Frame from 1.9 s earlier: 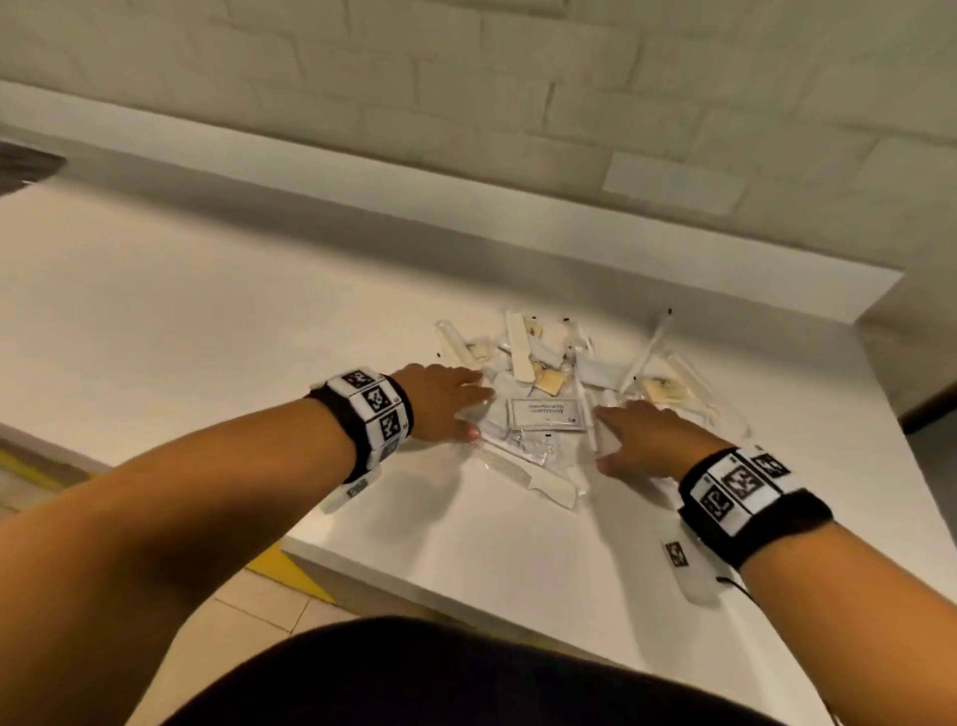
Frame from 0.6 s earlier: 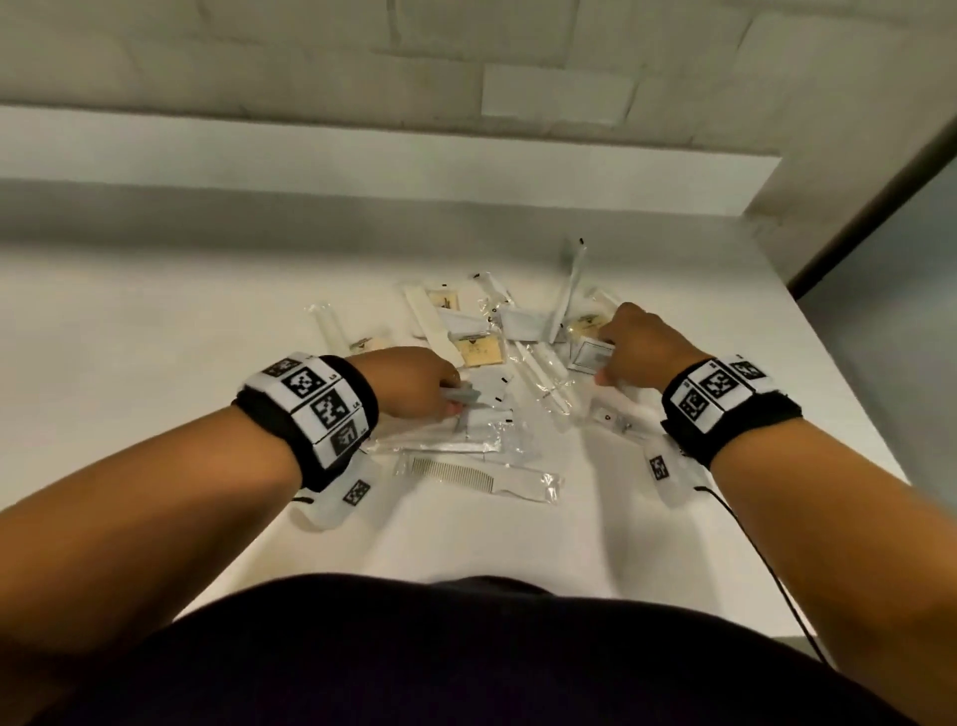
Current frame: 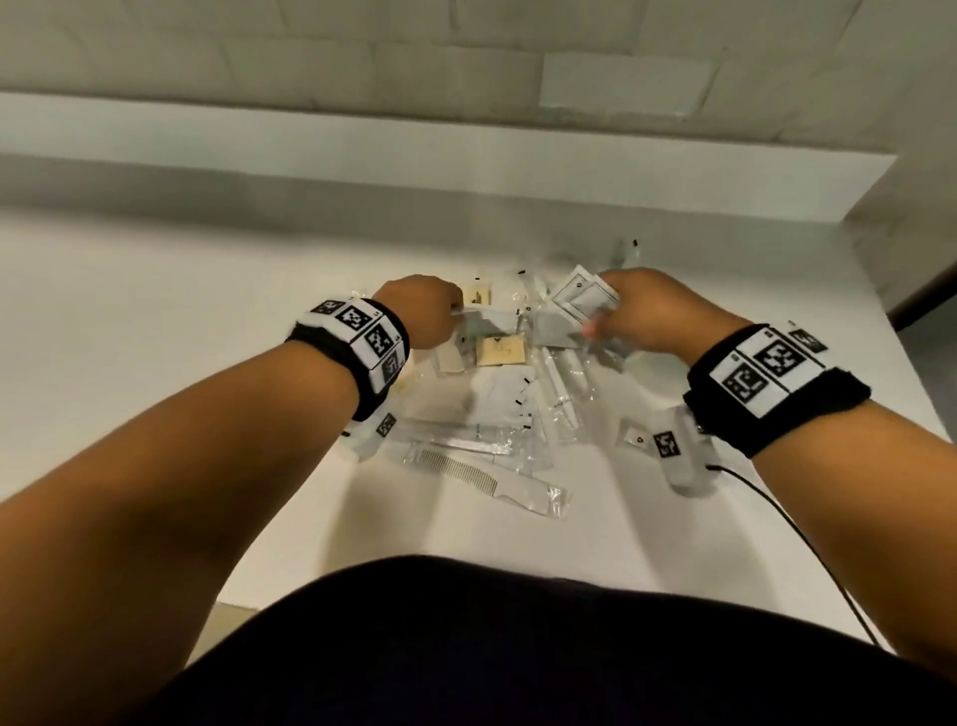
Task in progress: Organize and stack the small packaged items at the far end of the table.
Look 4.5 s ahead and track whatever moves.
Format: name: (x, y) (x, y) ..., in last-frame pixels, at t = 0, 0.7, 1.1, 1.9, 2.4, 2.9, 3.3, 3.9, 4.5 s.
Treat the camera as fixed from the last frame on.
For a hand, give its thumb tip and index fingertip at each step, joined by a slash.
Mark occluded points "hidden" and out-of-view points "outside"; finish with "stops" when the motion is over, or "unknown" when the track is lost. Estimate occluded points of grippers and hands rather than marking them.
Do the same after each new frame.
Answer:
stack of wide white printed sachets: (583, 296) (572, 319) (547, 219) (504, 249) (502, 245) (470, 231) (477, 252) (460, 256) (512, 250)
left hand: (461, 309)/(451, 320) (476, 337)/(462, 301) (497, 212)/(519, 221) (514, 272)/(528, 257) (494, 261)/(497, 241) (479, 264)/(474, 247) (467, 241)/(492, 241) (479, 244)/(486, 256) (494, 275)/(472, 265)
right hand: (584, 326)/(578, 305) (589, 356)/(586, 309) (545, 198)/(548, 174) (510, 272)/(513, 246) (568, 191)/(522, 217) (620, 182)/(617, 180) (519, 283)/(512, 233) (522, 244)/(490, 245) (538, 208)/(527, 203)

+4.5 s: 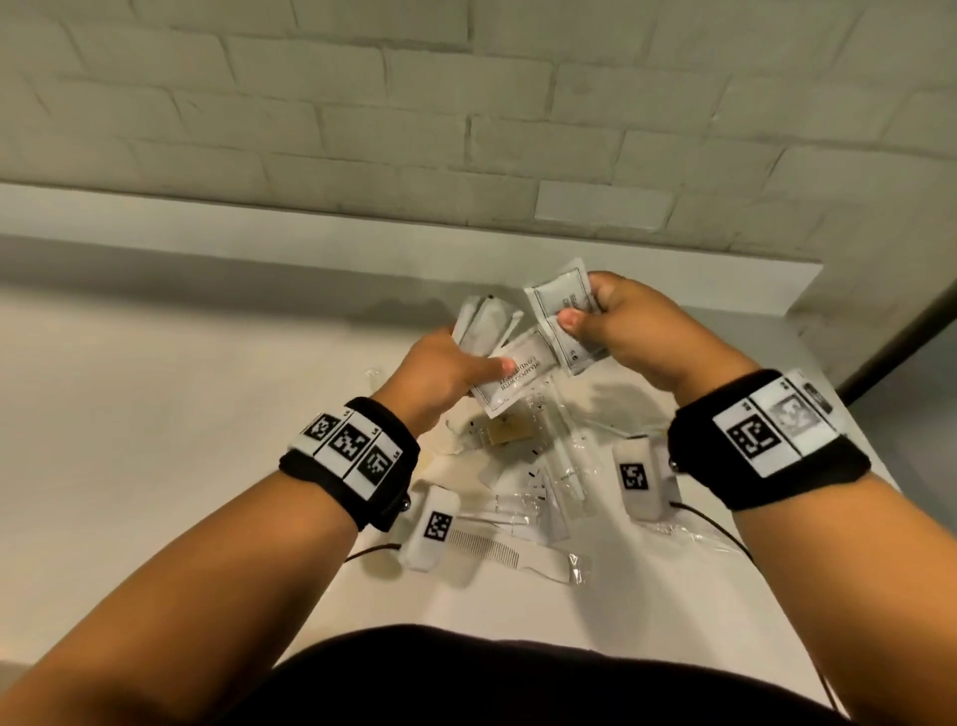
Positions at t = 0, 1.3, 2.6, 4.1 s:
stack of wide white printed sachets: (531, 338) (593, 337) (543, 377) (430, 372)
left hand: (519, 360)/(495, 351) (489, 343)/(487, 331) (504, 373)/(505, 370) (432, 316)/(470, 350)
right hand: (559, 307)/(549, 302) (586, 337)/(578, 307) (558, 377)/(544, 361) (400, 421)/(443, 278)

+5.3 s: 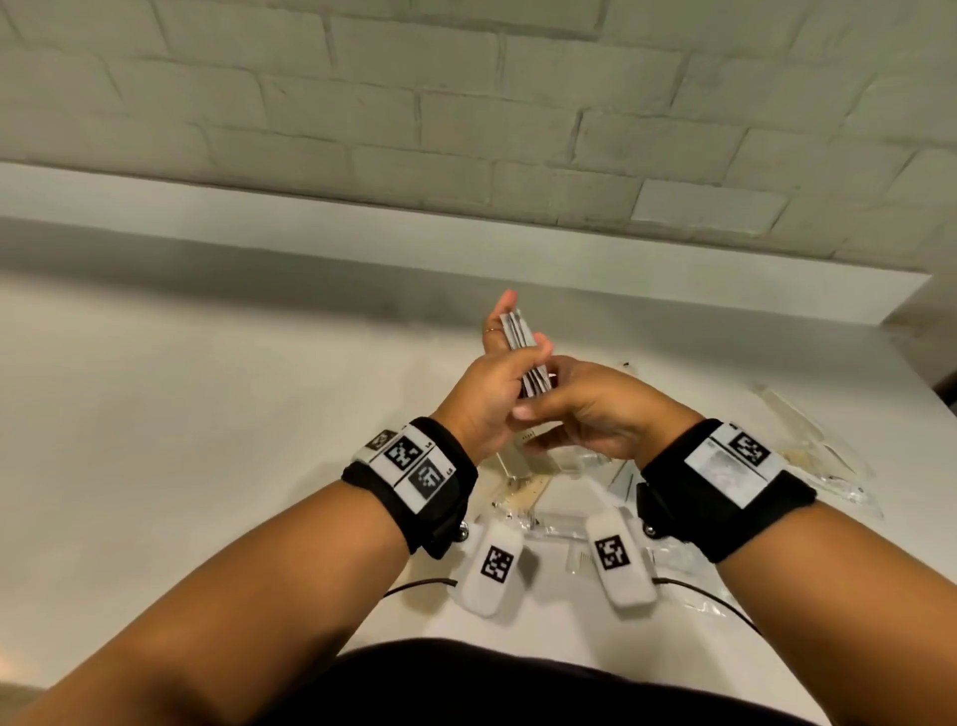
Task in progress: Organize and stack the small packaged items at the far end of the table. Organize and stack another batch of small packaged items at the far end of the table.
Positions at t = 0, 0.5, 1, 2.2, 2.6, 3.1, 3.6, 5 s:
stack of wide white printed sachets: (525, 353) (509, 348) (511, 347) (514, 282) stops
stack of narrow white sachets: (651, 501) (651, 501) (651, 501) (651, 501) (651, 501) (651, 501) (651, 501) (792, 431)
wrapped yellow soap bar: (630, 455) (630, 455) (630, 455) (630, 455) (630, 455) (648, 447) stops
white comb in clear wrapper: hidden (539, 429) (539, 429) (539, 429) (552, 451) hidden hidden hidden
white comb in clear wrapper: hidden (496, 434) (496, 434) (496, 434) (505, 464) hidden hidden hidden
toothbrush in clear wrapper: (553, 527) (553, 527) (553, 527) (553, 527) (553, 527) (553, 527) (553, 527) (616, 486)
toothbrush in clear wrapper: (691, 491) (691, 491) (691, 491) (691, 491) (698, 509) (707, 533) hidden (788, 525)
left hand: (550, 346)/(526, 291) (500, 369)/(500, 336) (491, 353)/(497, 331) (493, 285)/(489, 257) (525, 432)/(552, 410) (580, 456)/(582, 453) (606, 475)/(587, 414) (667, 474)/(645, 452)
right hand: (512, 417)/(505, 379) (516, 371)/(523, 336) (534, 352)/(527, 330) (560, 289)/(560, 270) (611, 447)/(587, 405) (680, 506)/(656, 484) (702, 547)/(693, 495) (783, 421)/(776, 393)

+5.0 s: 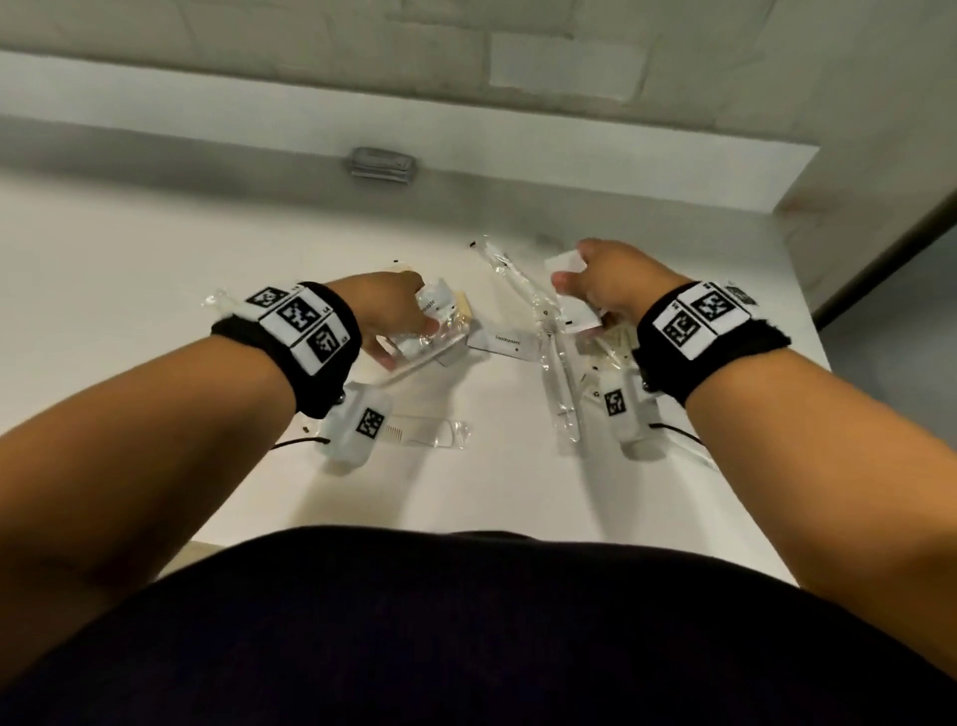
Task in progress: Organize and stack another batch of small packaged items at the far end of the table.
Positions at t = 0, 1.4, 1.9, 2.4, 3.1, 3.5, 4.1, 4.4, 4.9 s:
stack of narrow white sachets: (568, 292) (544, 288) (442, 250) (424, 243) (409, 235) (387, 263) (411, 233) (368, 236) (425, 230)
toothbrush in clear wrapper: (426, 353) (425, 409) stops
left hand: (436, 329)/(428, 313) (483, 315)/(488, 294) (446, 271)/(456, 253) (423, 257)/(431, 230) (399, 274)/(401, 269) (386, 253)/(405, 270) (385, 253)/(395, 251) (349, 206)/(370, 214) (338, 166)/(377, 211)
right hand: (551, 279)/(568, 258) (534, 268)/(552, 268) (533, 194)/(536, 200) (447, 249)/(473, 204) (420, 203)/(412, 190) (401, 270)/(396, 244) (412, 250)/(412, 225) (413, 244)/(411, 247) (402, 247)/(411, 212)

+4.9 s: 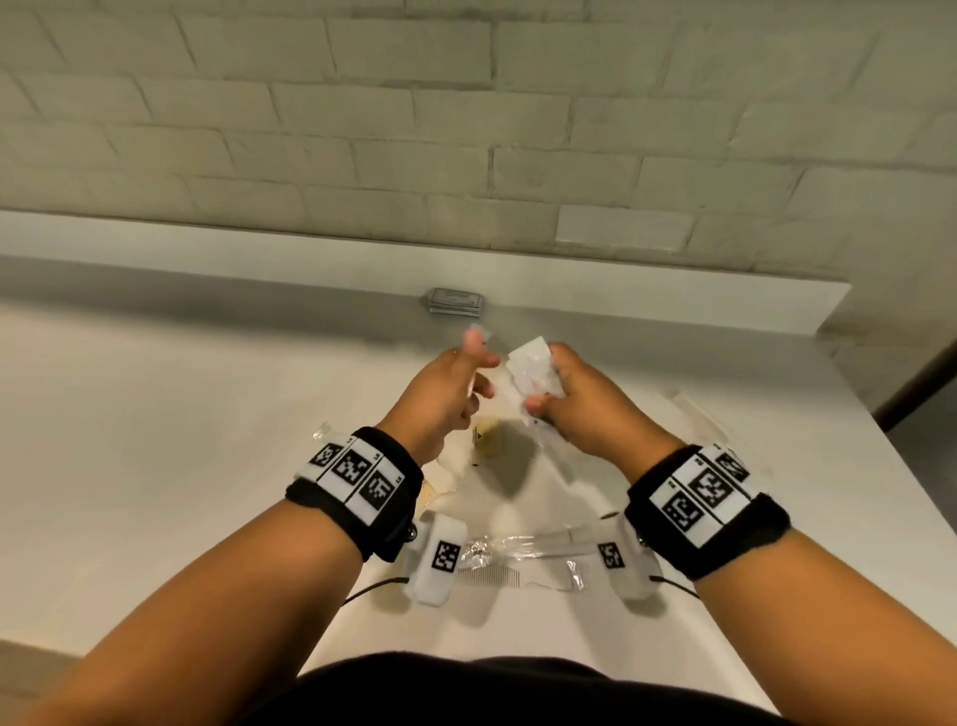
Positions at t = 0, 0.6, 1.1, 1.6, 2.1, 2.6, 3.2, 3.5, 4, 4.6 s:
stack of narrow white sachets: (534, 374) (563, 360) (497, 375) (508, 385) (463, 343) (482, 364) (464, 361) (452, 338) (450, 329) (450, 329)
left hand: (479, 332)/(499, 363) (482, 392)/(493, 377) (511, 343)/(532, 340) (529, 389)/(543, 390) (471, 309)/(491, 318) (496, 357)/(464, 305) (455, 379)/(449, 354) (445, 353)/(451, 338) (445, 343)/(439, 334) (441, 341)/(435, 328)
right hand: (524, 395)/(528, 362) (548, 367)/(547, 353) (475, 377)/(503, 306) (492, 446)/(487, 301) (502, 334)/(505, 341) (492, 380)/(492, 375) (472, 386)/(472, 365) (459, 357)/(464, 346) (459, 341)/(462, 327) (458, 338)/(463, 326)

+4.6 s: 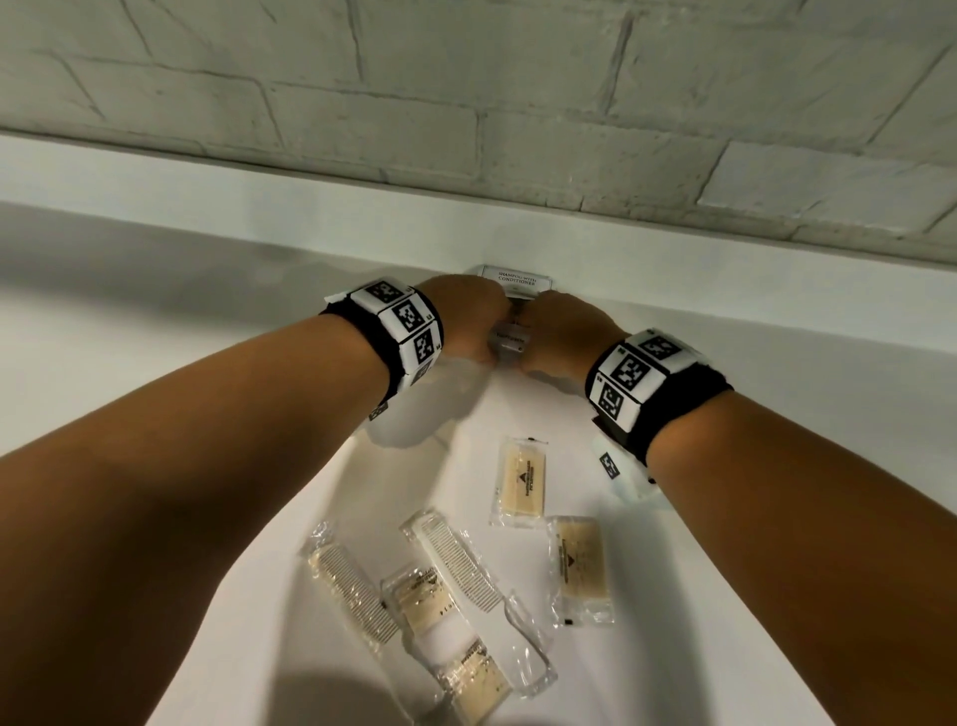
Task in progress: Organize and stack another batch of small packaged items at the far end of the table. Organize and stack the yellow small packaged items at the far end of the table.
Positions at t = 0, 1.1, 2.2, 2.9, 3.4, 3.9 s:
left hand: (496, 360)/(486, 335) (496, 364)/(493, 335) (488, 359)/(485, 337) (495, 343)/(497, 323) (494, 365)/(505, 319) (456, 324)/(448, 283)
right hand: (522, 355)/(527, 332) (517, 364)/(527, 332) (516, 359)/(524, 329) (525, 348)/(529, 337) (519, 366)/(525, 320) (595, 373)/(609, 316)

